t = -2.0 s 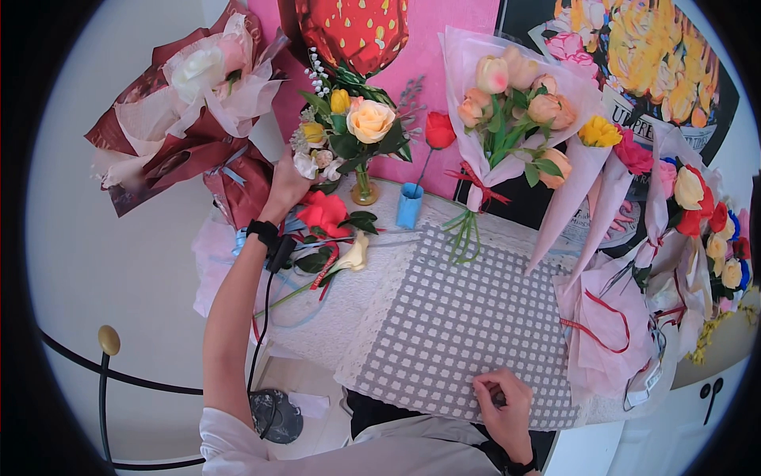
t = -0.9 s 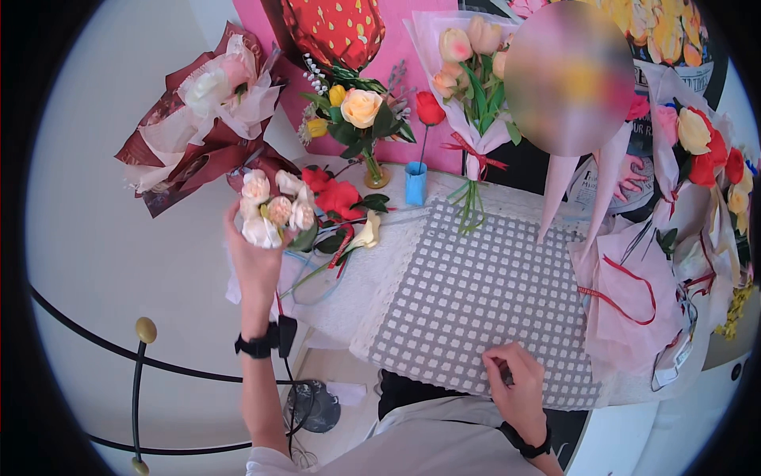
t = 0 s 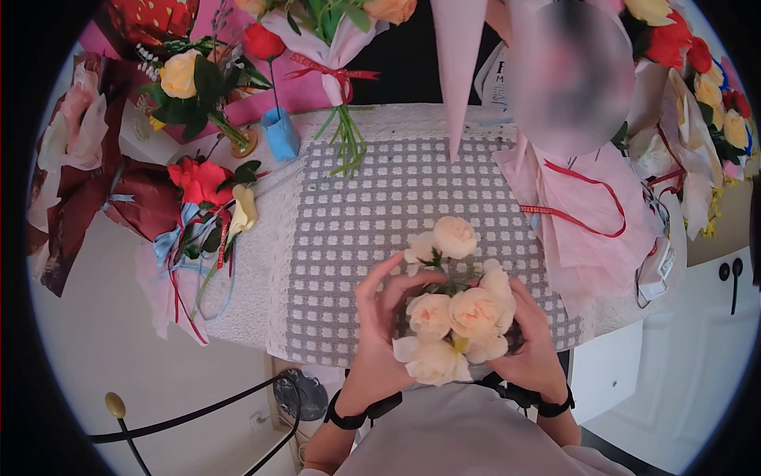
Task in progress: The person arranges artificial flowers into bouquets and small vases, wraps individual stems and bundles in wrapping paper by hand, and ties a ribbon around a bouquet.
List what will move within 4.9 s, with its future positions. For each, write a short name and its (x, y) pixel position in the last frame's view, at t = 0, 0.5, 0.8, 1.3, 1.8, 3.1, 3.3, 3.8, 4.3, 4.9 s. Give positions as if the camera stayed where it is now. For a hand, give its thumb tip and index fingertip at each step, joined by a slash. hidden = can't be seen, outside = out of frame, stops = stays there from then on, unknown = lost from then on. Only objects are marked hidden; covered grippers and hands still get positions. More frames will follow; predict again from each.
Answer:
small round glass vase: hidden (416, 313) (420, 304) (419, 306) (420, 303) (432, 323) (440, 323) (465, 338) (461, 337) (456, 337)
bunch of peach artificial flowers: (460, 292) (449, 280) (453, 287) (449, 285) (449, 285) (442, 247) (448, 244) (476, 279) (478, 313) (494, 275)
single cream rose with bent stem: (433, 361) (426, 352) (429, 361) (427, 362) (431, 363) (488, 321) (501, 323) (526, 346) (523, 323) (538, 310)
left hand: (464, 357)/(396, 255) (460, 359)/(400, 247) (458, 362)/(402, 251) (457, 357)/(395, 249) (458, 351)/(393, 251) (457, 333)/(418, 272) (466, 340)/(428, 277) (482, 343)/(457, 284) (473, 345)/(452, 291) (467, 346)/(454, 288)
right hand: (470, 346)/(479, 296) (445, 343)/(460, 282) (451, 347)/(461, 286) (452, 345)/(460, 281) (450, 345)/(459, 281) (471, 350)/(460, 316) (467, 354)/(462, 321) (459, 348)/(474, 298) (467, 343)/(485, 300) (491, 310)/(507, 261)

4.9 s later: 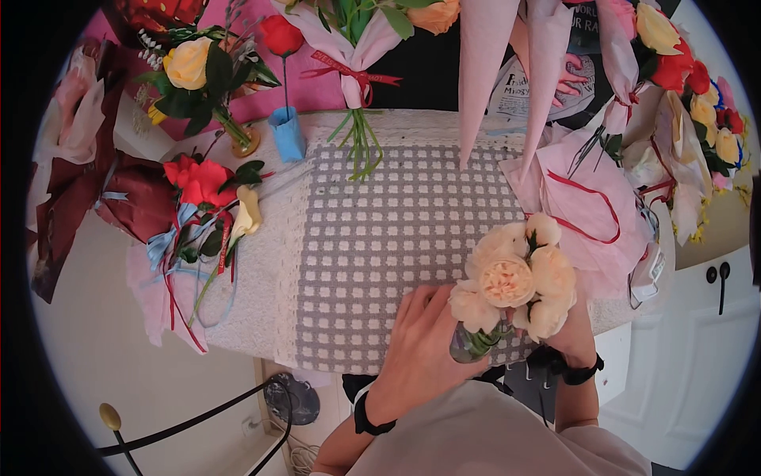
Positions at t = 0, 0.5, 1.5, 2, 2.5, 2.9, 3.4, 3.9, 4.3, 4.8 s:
small round glass vase: (472, 339) (471, 338) (470, 323) (377, 305) (354, 291) (352, 289) (362, 297) stops
bunch of peach artificial flowers: (505, 280) (526, 283) (582, 223) (560, 191) (439, 211) (428, 221) (428, 221) (426, 222) (443, 227) (512, 259)
single cream rose with bent stem: (547, 312) (561, 328) (614, 273) (597, 229) (543, 269) (575, 277) (560, 248) (487, 173) stops
left hand: (480, 348)/(471, 293) (479, 345)/(470, 301) (473, 336)/(449, 296) (400, 327)/(366, 278) (380, 308)/(332, 258) (384, 307)/(335, 256) (387, 312)/(342, 261) (389, 317)/(341, 258) (356, 357)/(308, 344) (470, 370)/(443, 328)
right hand: (502, 313)/(517, 266) (521, 325)/(539, 284) (584, 273)/(624, 231) (567, 220)/(580, 196) (485, 270)/(488, 255) (526, 263)/(523, 261) (549, 264)/(554, 223) (461, 320)/(458, 301) (472, 336)/(460, 325) (467, 373)/(462, 360)

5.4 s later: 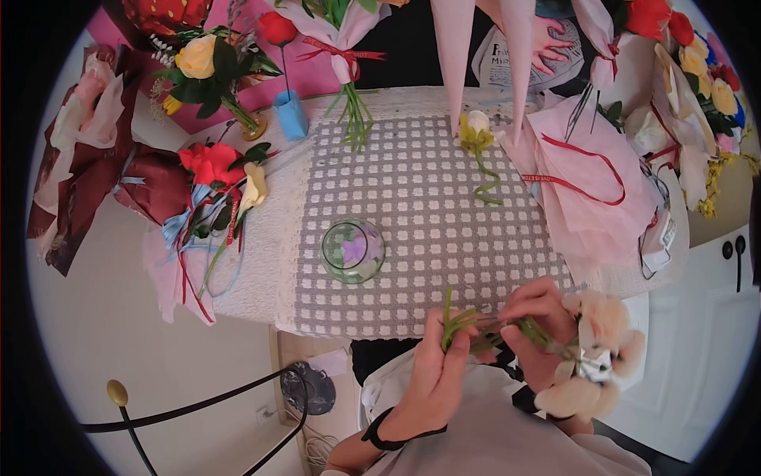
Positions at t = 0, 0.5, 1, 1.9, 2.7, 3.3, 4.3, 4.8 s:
bunch of peach artificial flowers: (573, 352) (537, 309) (528, 314) (523, 310) (527, 342) (524, 349) (511, 344) (512, 346)
left hand: (465, 330)/(468, 327) (456, 338)/(457, 303) (501, 392)/(485, 344) (497, 408)/(473, 366) (408, 339)/(436, 307) (393, 327)/(433, 333) (393, 329)/(434, 331) (407, 321)/(432, 326)
right hand: (494, 336)/(507, 307) (493, 352)/(496, 331) (496, 360)/(492, 346) (485, 354)/(481, 349) (466, 350)/(466, 345) (455, 361)/(461, 347) (454, 359)/(458, 349) (452, 360)/(455, 348)

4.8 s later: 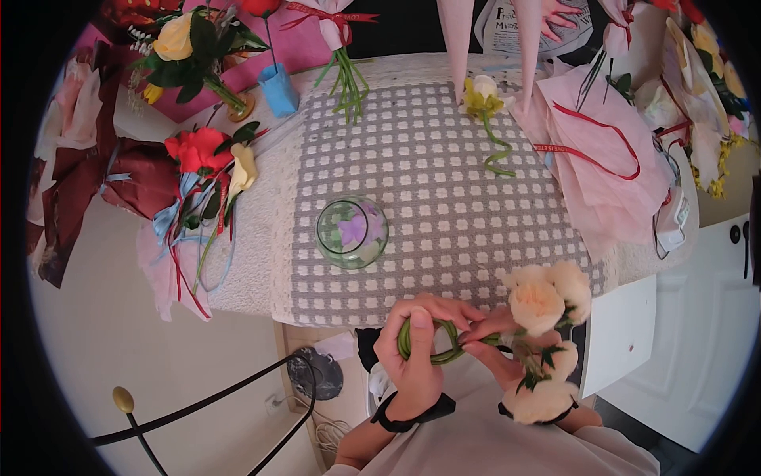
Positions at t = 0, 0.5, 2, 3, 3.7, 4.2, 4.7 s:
bunch of peach artificial flowers: (533, 336) (520, 358) (514, 361) (501, 343) (573, 254) (580, 260) (584, 258)
left hand: (416, 311)/(444, 315) (436, 301)/(459, 331) (489, 335)/(497, 311) (494, 366)/(486, 314) outside outside outside
right hand: (467, 350)/(469, 338) (487, 357)/(481, 319) (521, 364)/(501, 320) (487, 352)/(488, 329) (542, 281)/(552, 252) (566, 281)/(559, 249) (562, 285)/(557, 246)

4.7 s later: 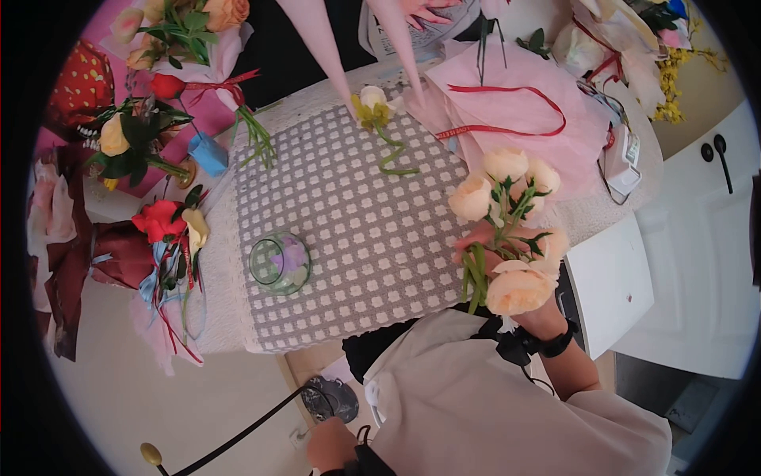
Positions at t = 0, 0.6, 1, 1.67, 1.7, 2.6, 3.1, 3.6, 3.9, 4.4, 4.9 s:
bunch of peach artificial flowers: (504, 232) (516, 230) (515, 228) (437, 316) (435, 314) (460, 282) (446, 295) (422, 309) (428, 306) (434, 297) (436, 317)
left hand: outside (417, 313)/(407, 273) (419, 319)/(420, 289) (431, 360)/(415, 300) (429, 359)/(415, 300) (356, 324)/(362, 303) (358, 327)/(366, 293) (312, 342)/(354, 320) (312, 346)/(366, 336) (311, 360)/(377, 335) (329, 367)/(375, 332)
right hand: (483, 266)/(473, 228) (479, 266)/(468, 240) (474, 267)/(471, 248) (430, 321)/(423, 301) (428, 319)/(421, 300) (417, 328)/(415, 307) (406, 326)/(401, 300) (378, 344)/(375, 337) (378, 350)/(381, 328) (386, 354)/(388, 319) (382, 349)/(382, 328)

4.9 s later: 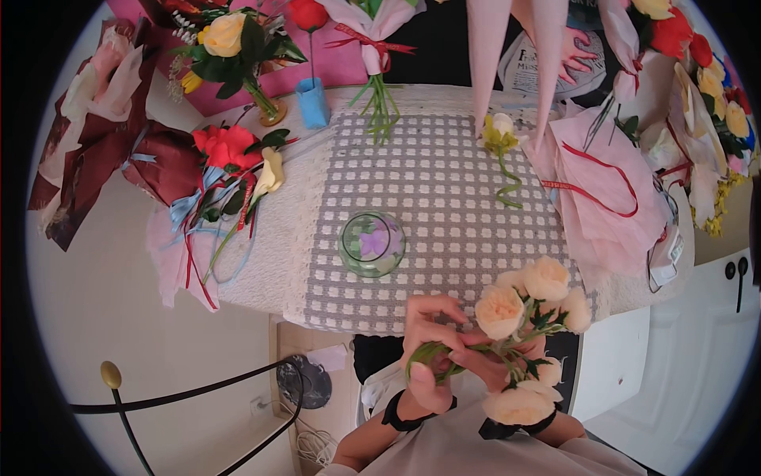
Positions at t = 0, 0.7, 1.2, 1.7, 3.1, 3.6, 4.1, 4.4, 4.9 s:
small round glass vase: (372, 244) (387, 247) hidden hidden (457, 285) (454, 284) (460, 284) (461, 282) (455, 289)
bunch of peach artificial flowers: (521, 339) (559, 296) (479, 278) (436, 287) (401, 289) (405, 303) (406, 307) (410, 308) (414, 310)
left hand: (417, 364)/(459, 340) (409, 268)/(374, 206) (456, 304)/(446, 261) (482, 305)/(461, 273) (486, 298)/(466, 257) (489, 303)/(459, 256) (491, 302)/(459, 257) (485, 291)/(457, 250) (482, 288)/(458, 250)
right hand: (452, 357)/(459, 338) (523, 293)/(533, 260) (514, 278)/(504, 254) (503, 280)/(485, 254) (473, 268)/(438, 260) (473, 274)/(446, 268) (483, 306)/(447, 267) (489, 285)/(467, 266) (501, 296)/(479, 281)

